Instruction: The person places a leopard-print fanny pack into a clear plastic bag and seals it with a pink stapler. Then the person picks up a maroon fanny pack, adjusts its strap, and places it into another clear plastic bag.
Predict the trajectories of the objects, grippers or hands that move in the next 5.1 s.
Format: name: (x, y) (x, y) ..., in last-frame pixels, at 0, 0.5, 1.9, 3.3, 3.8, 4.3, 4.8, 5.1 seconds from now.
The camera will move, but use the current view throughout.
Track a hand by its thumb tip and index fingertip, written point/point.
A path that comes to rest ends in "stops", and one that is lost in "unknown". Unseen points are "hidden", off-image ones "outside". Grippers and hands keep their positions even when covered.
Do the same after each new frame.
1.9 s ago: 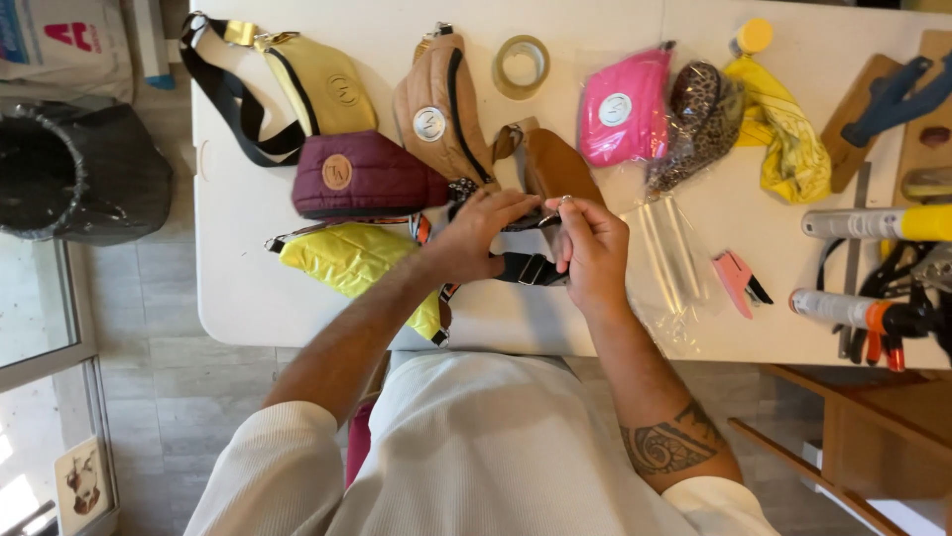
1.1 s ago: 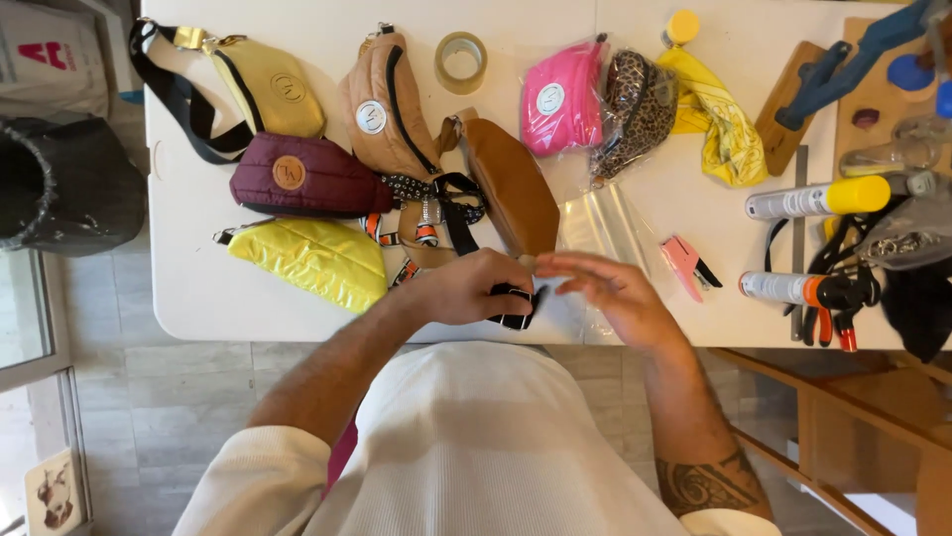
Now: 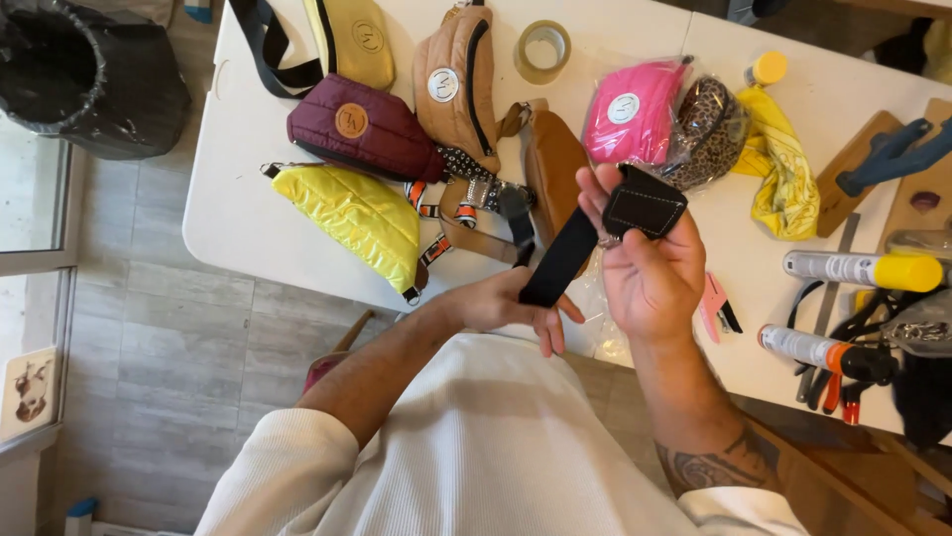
black strap with metal buckle: (595, 231) (539, 246) (578, 228) (439, 234) (284, 209) (248, 172) (414, 197) (442, 243)
maroon fanny pack: (361, 131) (361, 131) (361, 131) (361, 131) (349, 132) (433, 172) (473, 189) (489, 189)
left hand: (552, 313)/(578, 326) (503, 237)/(499, 254) (538, 212)/(563, 243) (448, 227)/(442, 227) (287, 195)/(300, 199) (256, 173)/(275, 154) (420, 211)/(445, 156) (447, 256)/(464, 183)
right hand: (625, 235)/(628, 199) (594, 272)/(605, 258) (594, 199)/(575, 225) (488, 282)/(479, 278) (354, 110)/(375, 71) (441, 145)/(442, 136) (489, 187)/(505, 169) (467, 213)/(474, 210)

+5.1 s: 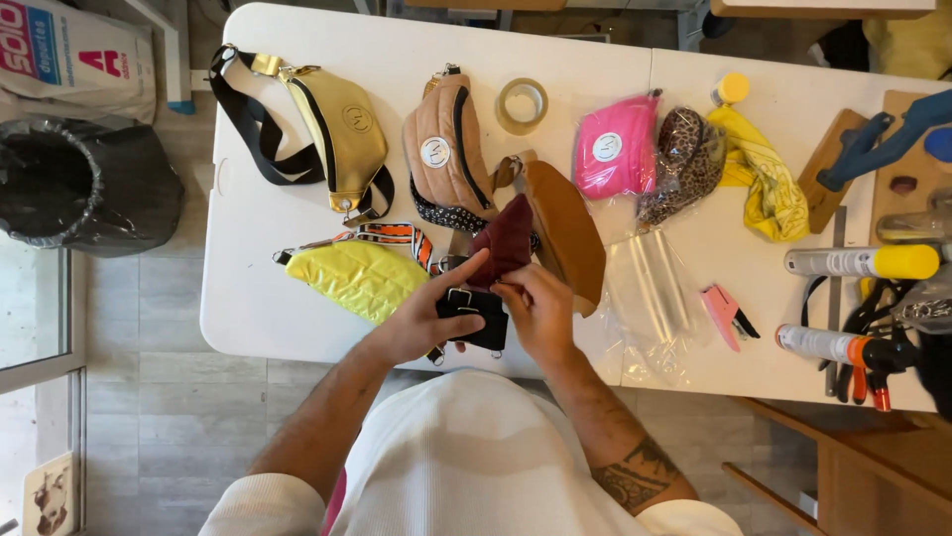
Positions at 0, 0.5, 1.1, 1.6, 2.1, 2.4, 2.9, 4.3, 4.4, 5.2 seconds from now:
black strap with metal buckle: (473, 316) (388, 310) (460, 299) (447, 309) (435, 318) (451, 362) (467, 360) hidden hidden hidden
maroon fanny pack: (503, 250) (458, 226) (432, 242) (427, 283) (452, 268) (448, 295) (480, 287) (497, 245) (498, 257) (462, 294)
left hand: (480, 328)/(484, 255) (392, 312)/(384, 259) (458, 305)/(461, 289) (448, 330)/(453, 325) (448, 309)/(441, 302) (468, 349)/(460, 342) (486, 351)/(482, 339) (494, 328)/(490, 332) (497, 329)/(497, 335) (425, 343)/(418, 339)
right hand: (491, 281)/(497, 278) (546, 253)/(545, 256) (493, 275)/(494, 279) (500, 299)/(521, 275) (465, 280)/(469, 268) (465, 304)/(472, 302) (505, 284)/(504, 274) (484, 316)/(504, 304) (491, 316)/(500, 310) (510, 270)/(513, 278)

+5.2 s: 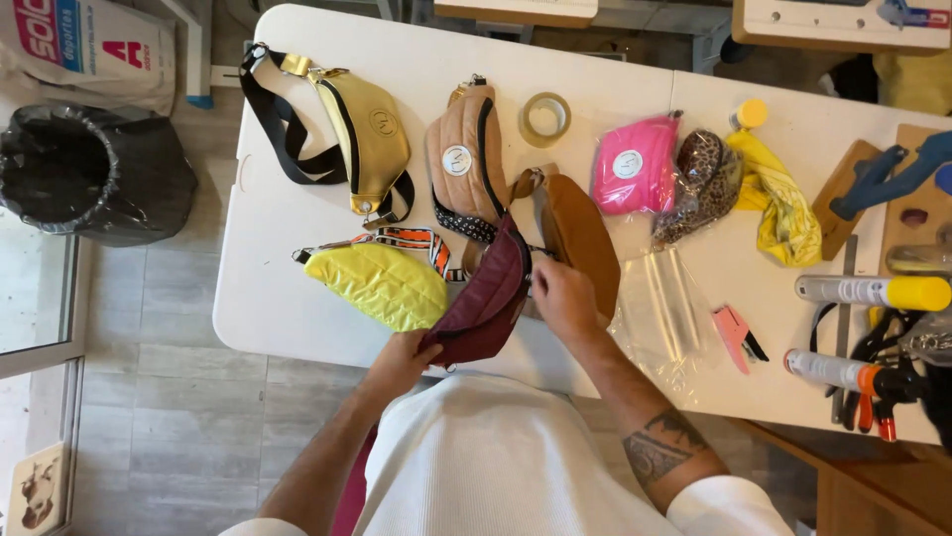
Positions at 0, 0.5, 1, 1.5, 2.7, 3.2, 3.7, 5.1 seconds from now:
maroon fanny pack: (485, 301) (472, 312) (529, 296) (591, 316) (502, 274) (485, 279) stops
clear plastic bag: (659, 313) (659, 313) (659, 313) (659, 313) (650, 306) (525, 286) (526, 256) (536, 279)
left hand: (445, 347)/(437, 343) (466, 323)/(472, 295) (541, 321)/(506, 248) (563, 383)/(548, 281) (500, 320)/(481, 297) (491, 293)/(484, 255) (485, 273)/(466, 201) (519, 355)/(507, 343)
right hand: (534, 280)/(537, 288) (519, 255)/(517, 251) (543, 297)/(543, 277) (617, 301)/(618, 294) (661, 280)/(663, 280) (615, 261)/(599, 245) (577, 288)/(587, 267) (515, 296)/(523, 288)

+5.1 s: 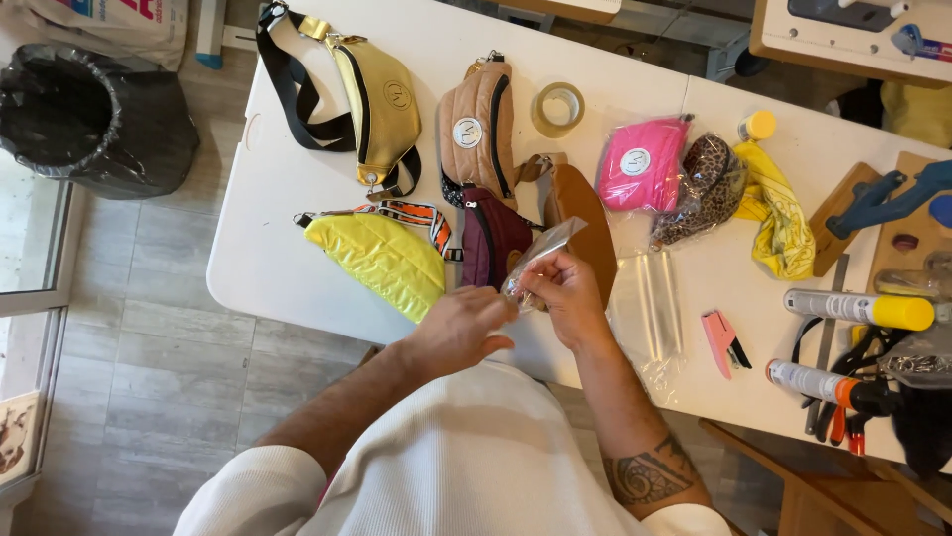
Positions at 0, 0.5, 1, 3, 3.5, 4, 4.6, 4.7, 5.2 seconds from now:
maroon fanny pack: (489, 246) (489, 246) (489, 246) (489, 246) (489, 246) (491, 271) (562, 302) (565, 280) (541, 402)
clear plastic bag: (538, 261) (511, 264) (530, 244) (466, 233) (433, 224) (420, 228) stops
left hand: (516, 331)/(505, 319) (474, 247)/(480, 250) (542, 291)/(540, 300) (436, 241)/(432, 234) (395, 214)/(376, 201) (399, 269)/(377, 232) (543, 340)/(536, 264) (548, 329)/(537, 275) (521, 415)/(503, 322)
right hand: (515, 277)/(524, 270) (553, 257)/(552, 267) (539, 308)/(533, 294) (466, 203)/(436, 181) (489, 283)/(490, 265) (497, 245)/(501, 229) (584, 278)/(592, 272) (602, 268)/(610, 254) (530, 384)/(503, 354)

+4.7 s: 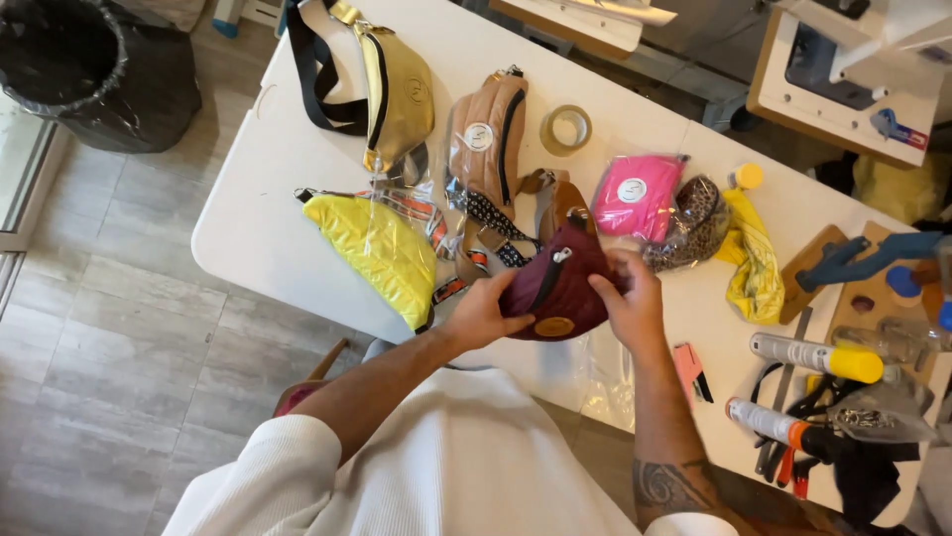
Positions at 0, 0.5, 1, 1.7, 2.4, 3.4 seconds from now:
maroon fanny pack: (559, 289) (521, 403) (506, 347) (554, 343) (517, 363) (524, 353)
clear plastic bag: (421, 213) (421, 213) (421, 213) (416, 218) (482, 226) (497, 254)
left hand: (535, 336)/(531, 283) (499, 414)/(494, 321) (482, 320)/(466, 309) (420, 281)/(426, 257) (509, 266)/(496, 264) (506, 310)/(517, 305)
right hand: (595, 283)/(604, 272) (512, 385)/(488, 354) (594, 342)/(535, 313) (552, 354)/(563, 336) (521, 383)/(526, 338) (511, 353)/(545, 309)

